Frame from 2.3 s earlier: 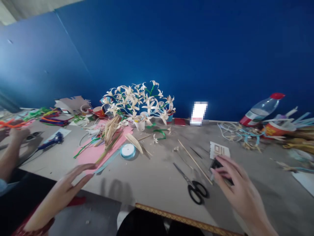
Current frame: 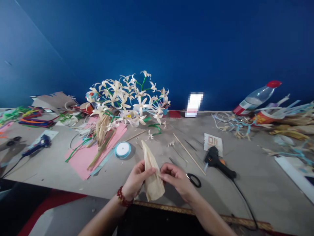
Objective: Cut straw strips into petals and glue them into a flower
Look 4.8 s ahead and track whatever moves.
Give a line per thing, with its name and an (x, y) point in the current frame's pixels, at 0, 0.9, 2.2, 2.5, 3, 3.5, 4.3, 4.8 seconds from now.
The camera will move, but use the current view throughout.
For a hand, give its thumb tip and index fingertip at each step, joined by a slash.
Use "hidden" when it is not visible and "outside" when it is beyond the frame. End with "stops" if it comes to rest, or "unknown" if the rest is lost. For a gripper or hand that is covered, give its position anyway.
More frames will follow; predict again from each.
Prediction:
wide dried corn husk: (152, 173) (152, 173) (108, 134) (117, 140) stops
narrow corn husk strip: hidden hidden (187, 162) (184, 163) (172, 164) (168, 158) (180, 161) (170, 167)
wooden stick: (189, 153) (189, 153) (189, 153) (189, 153) (189, 153) (192, 152) (164, 168) (163, 173)
left hand: (155, 168)/(155, 164) (159, 175)/(161, 176) (120, 141)/(115, 138) (137, 149)/(136, 146) (170, 174)/(169, 178) (164, 170)/(164, 178) (166, 176)/(165, 185) (164, 180)/(163, 189)
right hand: (159, 174)/(163, 176) (162, 176)/(163, 179) (190, 162)/(192, 167) (183, 164)/(186, 170) (187, 163)/(186, 159) (193, 153)/(194, 156) (170, 174)/(171, 184) (168, 176)/(172, 191)

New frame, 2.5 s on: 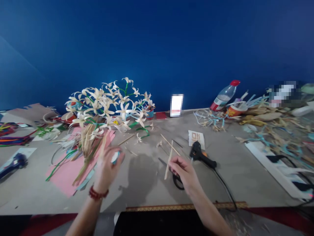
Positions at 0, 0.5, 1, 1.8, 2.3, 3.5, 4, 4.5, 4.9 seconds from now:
narrow corn husk strip: (169, 161) (159, 163) (156, 158) (166, 160) (156, 166) (151, 169) (158, 178) (160, 163) (158, 163)
wooden stick: (172, 147) (172, 147) (176, 149) (147, 167) (145, 171) (140, 174) (169, 162) (146, 172) (145, 175)
left hand: (124, 154)/(124, 150) (157, 174)/(158, 178) (152, 170)/(153, 178) (154, 176)/(154, 185) (152, 180)/(151, 190) (151, 183)/(151, 193) (142, 178)/(141, 187) (151, 178)/(151, 186) (150, 181)/(151, 188)
right hand: (168, 162)/(172, 167) (173, 160)/(172, 157) (179, 150)/(180, 153) (157, 173)/(160, 183) (155, 175)/(160, 190) (152, 179)/(158, 193) (188, 175)/(196, 192) (156, 179)/(154, 184) (153, 180)/(155, 190)

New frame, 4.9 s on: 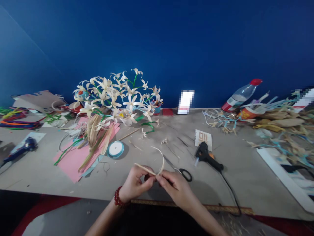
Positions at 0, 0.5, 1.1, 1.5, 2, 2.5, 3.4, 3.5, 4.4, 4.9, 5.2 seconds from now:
narrow corn husk strip: (163, 160) (162, 160) (156, 180) (143, 165) (161, 157) (172, 170) (176, 168) (177, 167) (179, 176) (166, 171) (161, 171)
wooden stick: (152, 172) (153, 171) (156, 178) (237, 185) (159, 176) (183, 165) (184, 165) (183, 165) (160, 169) (163, 174) (199, 184)
left hand: (154, 177)/(154, 184) (154, 177)/(155, 183) (153, 182)/(150, 189) (138, 171)/(138, 177) (149, 172)/(150, 178) (156, 175)/(162, 174) (159, 174)/(162, 176) (160, 173)/(161, 177) (159, 173)/(160, 181) (158, 178)/(157, 183) (149, 171)/(149, 178)
right hand: (157, 177)/(158, 186) (157, 175)/(160, 188) (162, 182)/(168, 199) (225, 181)/(228, 204) (165, 180)/(161, 188) (171, 171)/(169, 171) (173, 170)/(171, 167) (173, 170)/(171, 167) (164, 174)/(161, 181) (165, 176)/(172, 193) (201, 178)/(207, 201)

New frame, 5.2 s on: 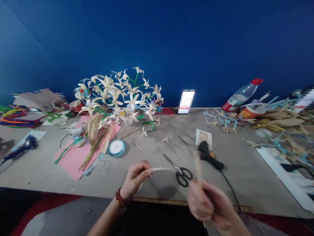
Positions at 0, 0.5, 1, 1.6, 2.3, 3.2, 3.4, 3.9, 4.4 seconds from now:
narrow corn husk strip: (162, 169) (160, 170) (160, 182) (163, 165) (162, 165) (168, 182) (161, 157) (160, 166) (168, 185)
wooden stick: (200, 182) (159, 170) (161, 182) (158, 175) (159, 176) (193, 191) (203, 170) (157, 174) (187, 194)
left hand: (150, 169)/(150, 176) (159, 173)/(159, 178) (158, 181)/(159, 185) (160, 179)/(159, 182) (159, 180)/(160, 185) (149, 173)/(148, 180) (146, 168)/(148, 174) (159, 179)/(160, 183) (151, 173)/(150, 179)
right hand: (202, 176)/(208, 199) (162, 174)/(160, 183) (165, 182)/(173, 199) (161, 178)/(166, 193) (162, 180)/(162, 192) (184, 179)/(191, 199) (182, 172)/(182, 187) (161, 174)/(167, 192) (194, 191)/(204, 217)

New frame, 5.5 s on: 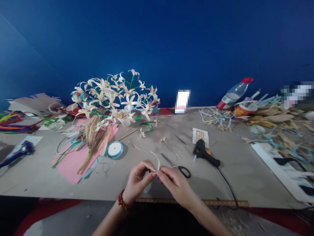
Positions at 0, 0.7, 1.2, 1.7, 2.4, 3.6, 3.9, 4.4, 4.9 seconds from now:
narrow corn husk strip: (158, 161) (164, 161) (157, 169) (149, 163) (158, 163) (148, 167) (146, 156) (143, 150) (146, 156)
wooden stick: (154, 170) (164, 161) (153, 171) (209, 195) (182, 139) stops
black-handled scissors: (177, 168) (177, 168) (177, 168) (177, 168) (177, 168) (177, 169) (171, 162) (152, 157) (152, 161)
left hand: (155, 173)/(154, 173) (148, 170)/(147, 173) (153, 174)/(152, 177) (143, 164)/(142, 167) (147, 168)/(146, 170) (151, 156)/(148, 159) (147, 150)/(144, 155) stops
right hand: (158, 171)/(164, 183) (162, 164)/(163, 171) (157, 171)/(163, 188) (204, 188)/(210, 209) (178, 150)/(174, 145) (184, 174)/(182, 171) (172, 166)/(174, 166) (153, 162)/(154, 164) (151, 163)/(155, 167)

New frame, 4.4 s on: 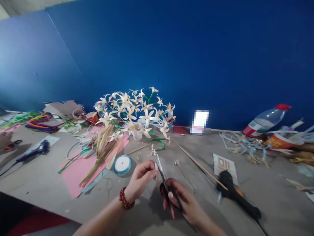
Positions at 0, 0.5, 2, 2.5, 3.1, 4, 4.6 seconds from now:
narrow corn husk strip: (156, 172) (158, 181) (164, 173) (152, 163) (149, 162) (151, 162) (153, 162)
black-handled scissors: (165, 184) (164, 189) (182, 176) (175, 181) (167, 187) (169, 186) (172, 187)
left hand: (157, 170)/(154, 177) (158, 172)/(154, 178) (171, 187)/(170, 189) (160, 173)/(161, 175) (156, 168)/(157, 169) (158, 168)/(159, 171) (160, 170)/(159, 175)
right hand: (168, 192)/(166, 194) (165, 193)/(167, 198) (172, 185)/(179, 180) (169, 187)/(174, 185) (166, 193)/(170, 195) (167, 191)/(174, 193) (168, 196)/(177, 194)

